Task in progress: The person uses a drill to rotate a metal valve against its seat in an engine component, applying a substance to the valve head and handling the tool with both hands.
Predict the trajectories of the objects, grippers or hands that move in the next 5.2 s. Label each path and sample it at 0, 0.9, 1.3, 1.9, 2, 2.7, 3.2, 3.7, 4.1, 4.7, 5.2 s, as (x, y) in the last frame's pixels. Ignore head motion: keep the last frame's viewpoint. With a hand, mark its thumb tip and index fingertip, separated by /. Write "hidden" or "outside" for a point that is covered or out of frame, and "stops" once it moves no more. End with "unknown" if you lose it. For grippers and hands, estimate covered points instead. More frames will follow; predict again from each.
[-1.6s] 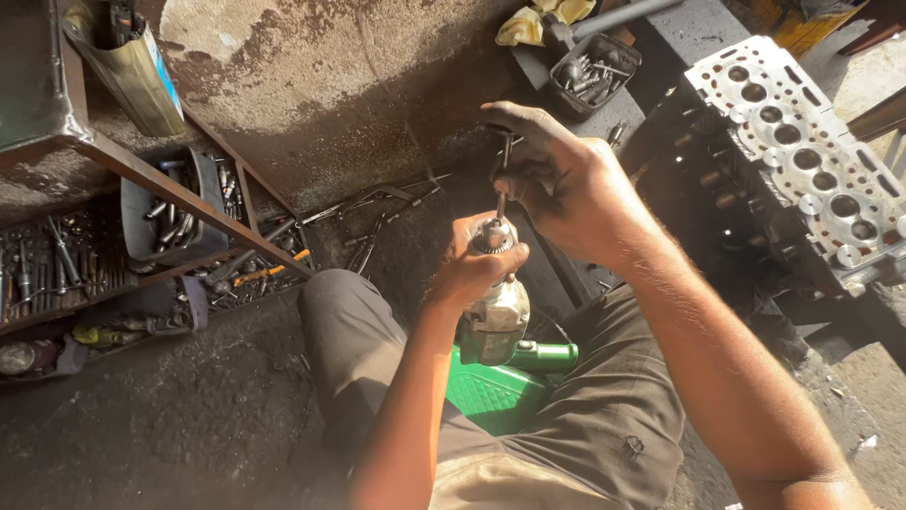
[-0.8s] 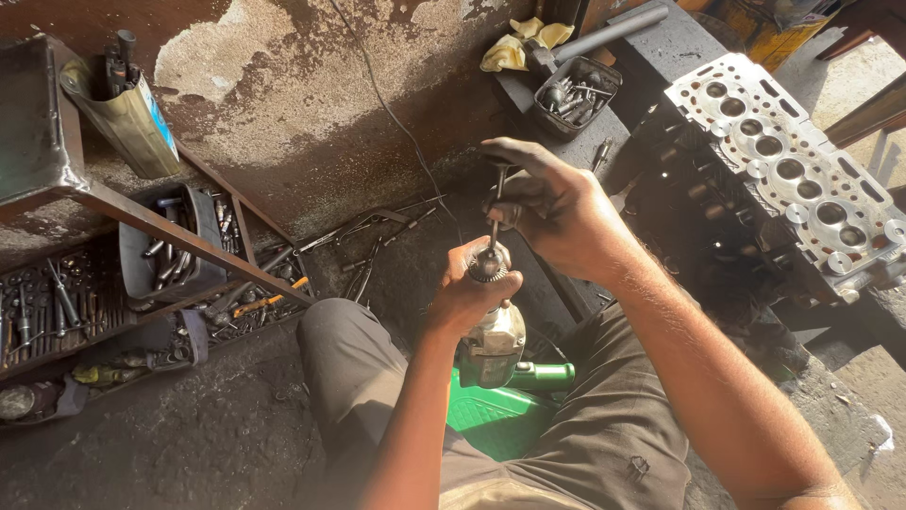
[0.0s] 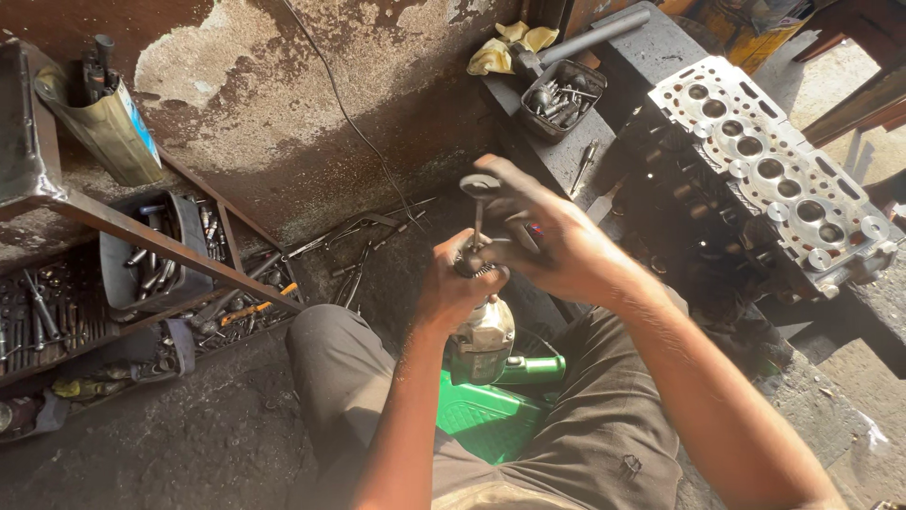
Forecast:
green and silver electric drill: (481, 337) (498, 303) (496, 302) (508, 307) (510, 305) (501, 303) (506, 312) (488, 357) (485, 394) (491, 398) (490, 399)
metal engine valve: (478, 210) (431, 152) (436, 155) (467, 155) (466, 153) (440, 158) (470, 132) (469, 190) (469, 241) (470, 251) (466, 249)
left hand: (504, 270)/(488, 248) (491, 212)/(478, 211) (502, 218)/(486, 222) (518, 237)/(499, 194) (521, 238)/(507, 205) (509, 230)/(493, 231) (511, 240)/(518, 242) (478, 273)/(490, 286) (475, 326)/(489, 334) (476, 336)/(487, 343) (472, 338)/(484, 343)
right hand: (491, 263)/(488, 166) (520, 368)/(535, 295) (527, 361)/(532, 298) (517, 354)/(531, 308) (521, 347)/(534, 301) (528, 345)/(538, 296) (511, 371)/(534, 302) (553, 467)/(542, 409) (549, 480)/(538, 447) (635, 381)/(646, 363) (711, 272)/(712, 271)

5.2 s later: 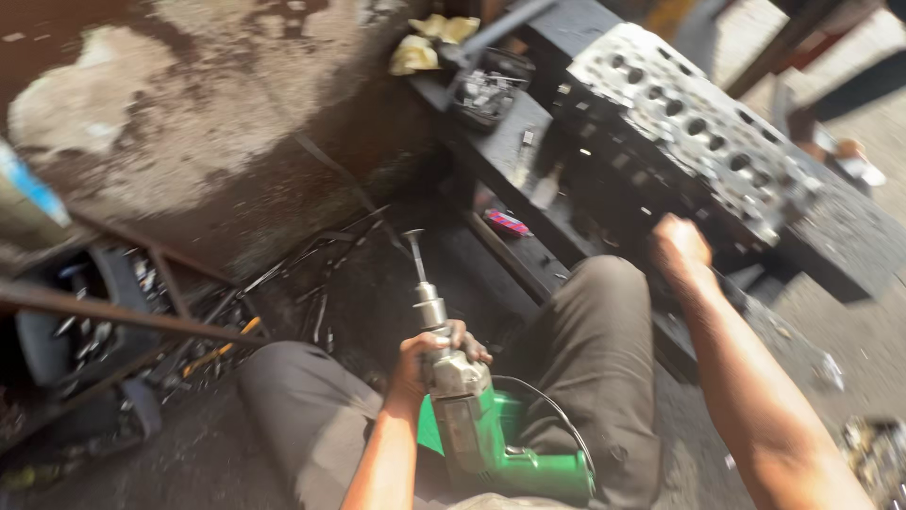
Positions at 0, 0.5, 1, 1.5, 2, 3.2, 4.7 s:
green and silver electric drill: (464, 402) (459, 405) (468, 406) (474, 410) (477, 408) (465, 363) (462, 363)
metal engine valve: (418, 254) (425, 253) (433, 257) (438, 266) (443, 265) (444, 225) (442, 225)
small folded piece of sandpaper: hidden (638, 228) (447, 240) (419, 248) (416, 248) (424, 206) (420, 209)
left hand: (437, 344)/(450, 346) (441, 343)/(456, 343) (453, 347)/(463, 340) (461, 353)/(471, 347) (467, 350)/(479, 343) (462, 305)/(463, 294) (458, 304)/(459, 295)
right hand: (662, 236)/(663, 235) (634, 243)/(642, 224) (441, 242)/(439, 235) (421, 250)/(413, 245) (419, 245)/(413, 253) (426, 203)/(421, 210) (425, 205)/(419, 213)

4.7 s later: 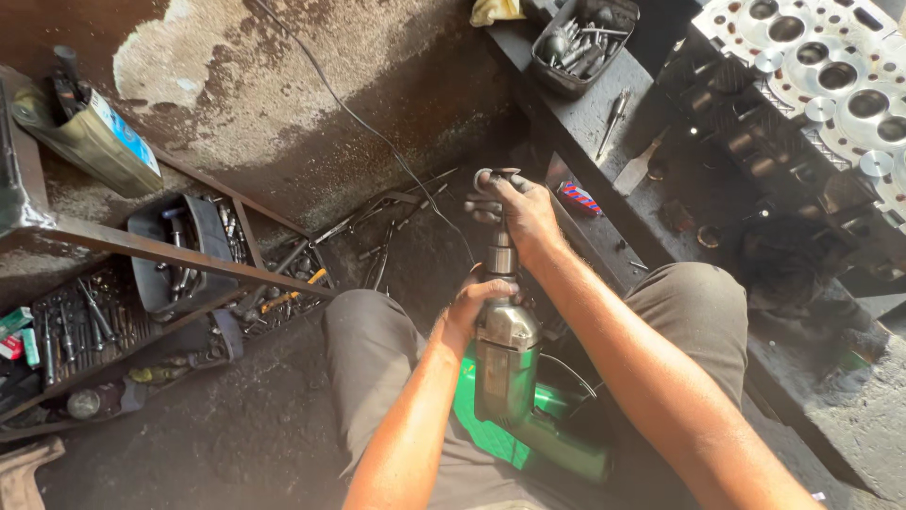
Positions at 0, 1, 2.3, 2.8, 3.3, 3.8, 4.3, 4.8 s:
green and silver electric drill: (505, 351) (523, 337) (541, 332) (549, 331) stops
metal engine valve: (504, 200) (563, 180) (543, 156) (537, 170) (546, 174) stops
small folded piece of sandpaper: (483, 178) (547, 153) (525, 131) (512, 148) (520, 148) stops
left hand: (509, 288)/(514, 278) (546, 274)/(550, 256) (547, 259)/(549, 255) (551, 262)/(557, 267) (557, 266)/(560, 265) (557, 268)/(561, 265) (557, 270)/(558, 264) (557, 267)/(557, 255)
right hand: (488, 176)/(481, 182) (553, 153)/(546, 152) (532, 131)/(525, 131) (516, 148)/(508, 153) (526, 148)/(519, 150) stops

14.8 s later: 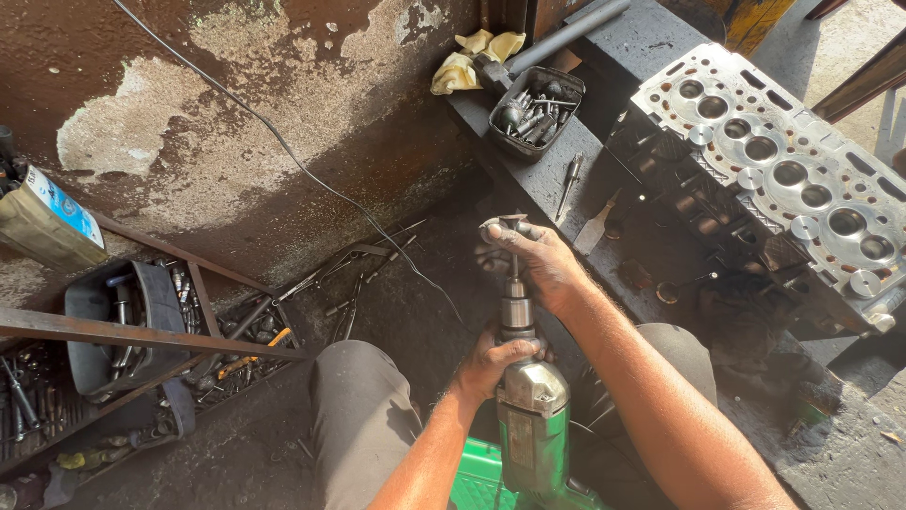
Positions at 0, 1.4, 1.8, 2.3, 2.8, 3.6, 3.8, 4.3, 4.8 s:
left hand: (534, 347)/(537, 334) (538, 348)/(540, 324) (538, 350)/(543, 329) (538, 350)/(541, 333) (538, 353)/(541, 330) (539, 352)/(544, 328) (540, 353)/(544, 333) (539, 353)/(543, 333) (537, 352)/(545, 318)

